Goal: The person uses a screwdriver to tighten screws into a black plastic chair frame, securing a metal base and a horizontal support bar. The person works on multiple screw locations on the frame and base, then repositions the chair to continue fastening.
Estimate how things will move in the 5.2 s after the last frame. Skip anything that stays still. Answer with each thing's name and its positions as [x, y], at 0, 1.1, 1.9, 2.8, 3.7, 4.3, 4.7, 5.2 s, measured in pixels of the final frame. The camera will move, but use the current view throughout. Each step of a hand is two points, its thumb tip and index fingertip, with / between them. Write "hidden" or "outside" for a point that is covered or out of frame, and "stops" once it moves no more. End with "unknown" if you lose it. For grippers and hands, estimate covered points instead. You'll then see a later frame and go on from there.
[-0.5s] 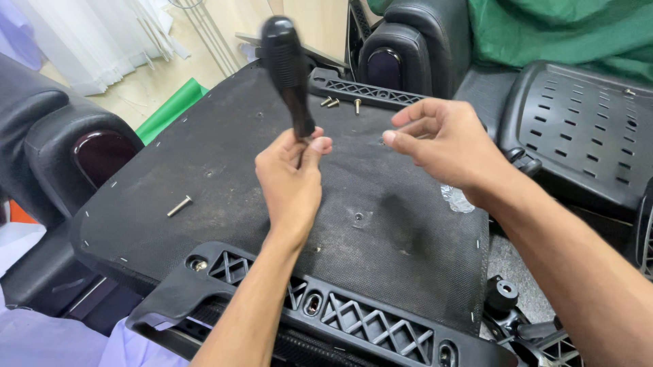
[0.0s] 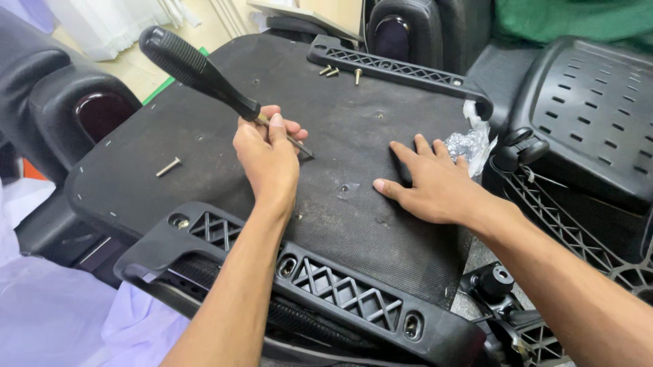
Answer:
black-handled screwdriver: [227, 94] [151, 95] [217, 90] [251, 92] [430, 74] [442, 66] [424, 67] [405, 74]
black star-shaped chair base with casters: [627, 288] [627, 288] [627, 288] [627, 288] [627, 288] [627, 288] [627, 288] outside
bunch of metal screws: hidden [286, 150] [377, 121] [401, 108] stops
left hand: [276, 117]/[276, 110] [208, 107]/[210, 99] [265, 115]/[267, 108] [292, 124]/[292, 116] [434, 130]/[437, 123] [464, 114]/[466, 102] [450, 114]/[450, 102] [433, 116]/[433, 105]
right hand: [378, 189]/[395, 145] [290, 175]/[292, 146] [370, 126]/[367, 119] [384, 115]/[390, 101] [400, 93]/[403, 89] [549, 85]/[520, 99] [529, 182]/[544, 177] [517, 248]/[524, 212]

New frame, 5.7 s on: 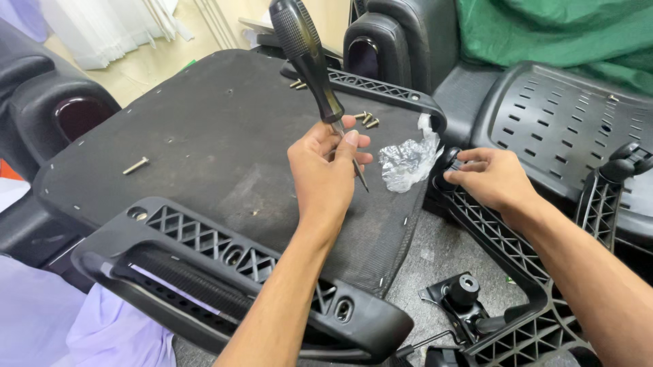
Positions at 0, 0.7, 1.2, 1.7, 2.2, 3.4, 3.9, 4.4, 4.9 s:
black-handled screwdriver: [323, 94] [225, 118] [262, 112] [294, 106] [358, 96] [251, 85] [226, 97] [219, 102] [201, 106]
black star-shaped chair base with casters: [576, 311] [421, 176] stops
metal screw: hidden hidden hidden hidden hidden [219, 176] [229, 227] [230, 238] hidden
left hand: [353, 135]/[355, 122] [264, 159]/[268, 145] [278, 179]/[271, 162] [256, 172]/[251, 153] [351, 138]/[355, 116] [226, 179]/[228, 161] [229, 238]/[236, 214] [224, 245]/[236, 221] [232, 251]/[238, 223]
right hand: [446, 180]/[457, 162] [370, 210]/[403, 166] [231, 115]/[240, 97] [276, 102]/[289, 90] [340, 86]/[350, 78] [223, 79]/[241, 66] [195, 91]/[215, 72] [186, 95]/[206, 79] [164, 99]/[190, 79]

